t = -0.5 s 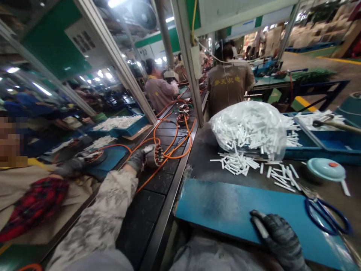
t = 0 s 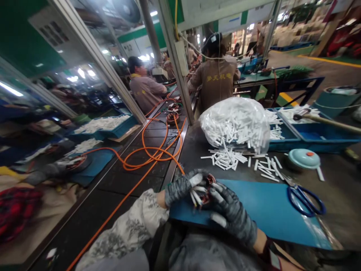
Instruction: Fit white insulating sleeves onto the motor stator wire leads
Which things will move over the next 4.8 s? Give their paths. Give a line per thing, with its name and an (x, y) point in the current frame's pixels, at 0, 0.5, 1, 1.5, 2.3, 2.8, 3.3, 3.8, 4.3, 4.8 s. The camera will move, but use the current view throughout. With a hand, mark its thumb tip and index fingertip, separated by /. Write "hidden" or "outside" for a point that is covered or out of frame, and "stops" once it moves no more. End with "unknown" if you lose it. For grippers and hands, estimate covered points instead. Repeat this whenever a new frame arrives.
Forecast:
copper-wound motor stator: (202, 191) (210, 193) (211, 192) (212, 193) (217, 194) (215, 190) (216, 190) (216, 190) (213, 192) (213, 193)
orange power cable: (160, 154) (159, 156) (154, 161) (158, 160) (157, 162) (157, 164) (156, 165) (157, 165) (156, 167) (153, 168)
left hand: (203, 176)/(209, 176) (201, 193)/(202, 187) (201, 169)/(201, 156) (212, 188)/(206, 187) (225, 194)/(217, 190) (218, 182)/(218, 168) (217, 199)/(219, 189) (218, 199)/(221, 188) (213, 193)/(223, 187) (216, 192)/(221, 183)
right hand: (212, 213)/(210, 192) (224, 197)/(216, 188) (227, 194)/(221, 179) (217, 187)/(214, 189) (227, 187)/(221, 179) (235, 191)/(232, 186) (228, 192)/(223, 189) (229, 211)/(223, 195) (219, 195)/(216, 192) (217, 194)/(215, 191)

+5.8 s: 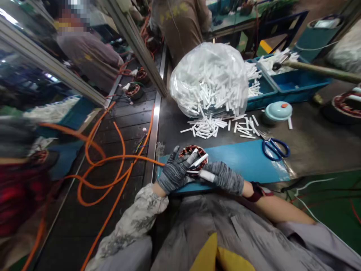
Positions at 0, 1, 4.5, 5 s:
copper-wound motor stator: (193, 160) (193, 153) (92, 183) (92, 183)
orange power cable: (124, 157) (120, 166) (84, 219) (81, 222)
left hand: (197, 175)/(201, 156) (205, 166)/(200, 145) (157, 145)/(154, 139) (148, 143)/(142, 142)
right hand: (199, 171)/(199, 179) (222, 151)/(221, 147) (226, 167)/(219, 167) (226, 169)/(218, 167)

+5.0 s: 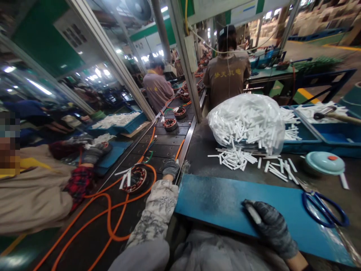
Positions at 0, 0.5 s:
left hand: (177, 158)/(172, 156) (161, 156)/(152, 151)

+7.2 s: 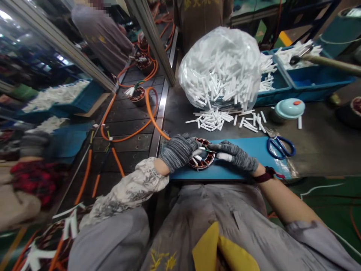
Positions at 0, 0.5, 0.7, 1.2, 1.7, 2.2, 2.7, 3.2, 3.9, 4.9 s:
copper-wound motor stator: (201, 154) (200, 154) (201, 154) (202, 156) (201, 156) (201, 157) (203, 154) (204, 154) (200, 147) (193, 150)
orange power cable: (150, 90) (147, 91) (147, 92) (151, 93) (151, 93) (144, 96) (142, 100) (143, 99) (137, 104) (133, 119)
left hand: (201, 150)/(195, 146) (201, 150)/(196, 147) (200, 151)/(197, 149) (211, 154)/(202, 150) (209, 146)/(206, 135) (202, 156)/(201, 149) (201, 152)/(203, 148) (204, 154)/(203, 148) (187, 153)/(195, 142) (197, 164)/(197, 153)
right hand: (215, 156)/(207, 147) (202, 149)/(206, 156) (205, 152)/(204, 155) (219, 151)/(218, 137) (220, 160)/(217, 149) (208, 165)/(201, 150) (209, 157)/(202, 153) (205, 157)/(203, 152) (208, 159)/(205, 157) (218, 151)/(219, 154)

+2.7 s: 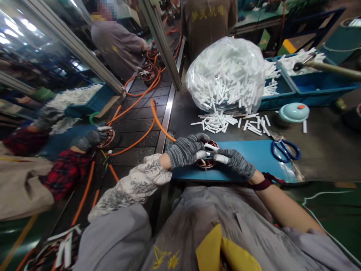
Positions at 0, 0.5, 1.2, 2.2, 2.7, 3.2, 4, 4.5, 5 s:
copper-wound motor stator: (207, 154) (208, 155) (205, 147) (197, 151) (197, 143) stops
orange power cable: (152, 102) (153, 101) (148, 105) (142, 119) (138, 120) (137, 121) (136, 122) (134, 122) (132, 126)
white insulating sleeve: hidden hidden hidden hidden (253, 128) (230, 148) (216, 149) (208, 150) (214, 152)
left hand: (206, 153)/(207, 149) (209, 154)/(208, 149) (192, 153)/(200, 142) (201, 165)/(201, 155) (203, 156)/(203, 145) (203, 157)/(202, 148) (201, 156)/(204, 149) stops
right hand: (213, 158)/(207, 154) (209, 158)/(208, 153) (212, 160)/(209, 158) (223, 152)/(223, 156) (250, 131)/(251, 129) (229, 148)/(226, 146) unknown

